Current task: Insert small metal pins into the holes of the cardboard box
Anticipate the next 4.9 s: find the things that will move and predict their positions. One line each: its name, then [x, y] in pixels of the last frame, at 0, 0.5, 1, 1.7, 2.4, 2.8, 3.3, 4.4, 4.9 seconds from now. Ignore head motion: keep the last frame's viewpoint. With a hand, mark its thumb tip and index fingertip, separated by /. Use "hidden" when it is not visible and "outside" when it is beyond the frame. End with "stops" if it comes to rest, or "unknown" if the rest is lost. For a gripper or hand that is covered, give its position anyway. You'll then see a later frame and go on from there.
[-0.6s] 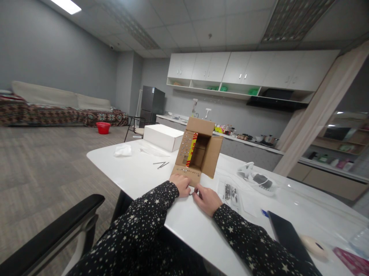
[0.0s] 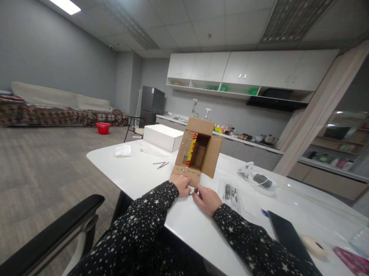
left hand: [189, 188]/[189, 186] [189, 187]/[188, 185] [189, 185]/[189, 182] [192, 178]/[194, 177] [191, 176]/[193, 175] [190, 174]/[191, 173] [189, 173]/[189, 173] stops

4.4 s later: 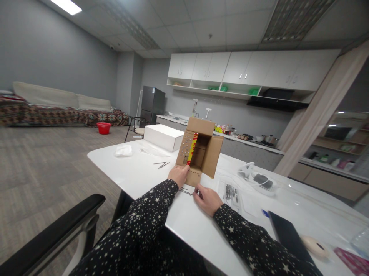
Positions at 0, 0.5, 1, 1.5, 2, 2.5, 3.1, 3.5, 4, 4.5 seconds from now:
left hand: [188, 171]/[188, 172] [189, 171]/[190, 172] [187, 171]/[189, 171] [186, 172]/[188, 171] [187, 172]/[189, 173] [189, 169]/[191, 167] [189, 171]/[189, 169] [188, 173]/[189, 172] [187, 177]/[188, 176] [188, 187]/[187, 186]

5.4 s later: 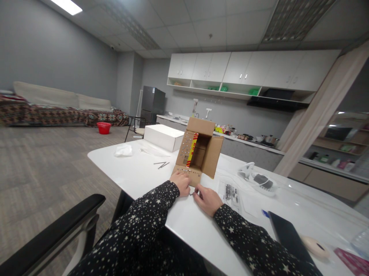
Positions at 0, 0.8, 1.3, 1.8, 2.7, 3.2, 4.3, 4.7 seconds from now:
left hand: [188, 188]/[188, 186] [189, 182]/[189, 180] [186, 175]/[189, 173] [185, 172]/[186, 170] [186, 171]/[188, 171] [186, 171]/[188, 171] [188, 169]/[189, 167] [189, 168]/[189, 168]

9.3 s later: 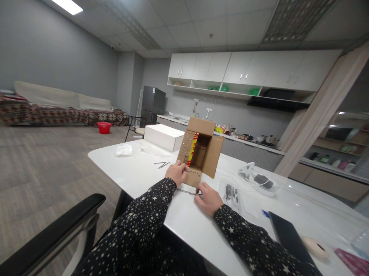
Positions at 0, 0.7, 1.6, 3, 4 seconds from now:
small metal pin: hidden hidden [198, 188] [189, 169] [190, 168]
left hand: [184, 171]/[186, 171] [186, 173]/[189, 173] [196, 190]/[197, 190] [189, 170]/[190, 169] [190, 170]/[193, 168]

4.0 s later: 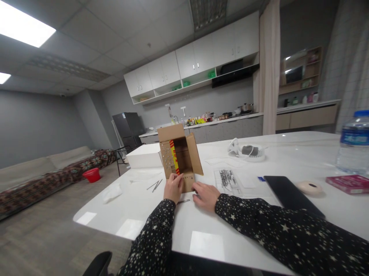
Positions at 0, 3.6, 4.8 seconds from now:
small metal pin: [181, 177] [180, 187] [180, 193]
left hand: [182, 179]/[184, 175] [178, 201]/[181, 198] [180, 197]/[181, 197]
right hand: [195, 196]/[194, 192] [183, 186]/[180, 178] [193, 195]/[191, 192]

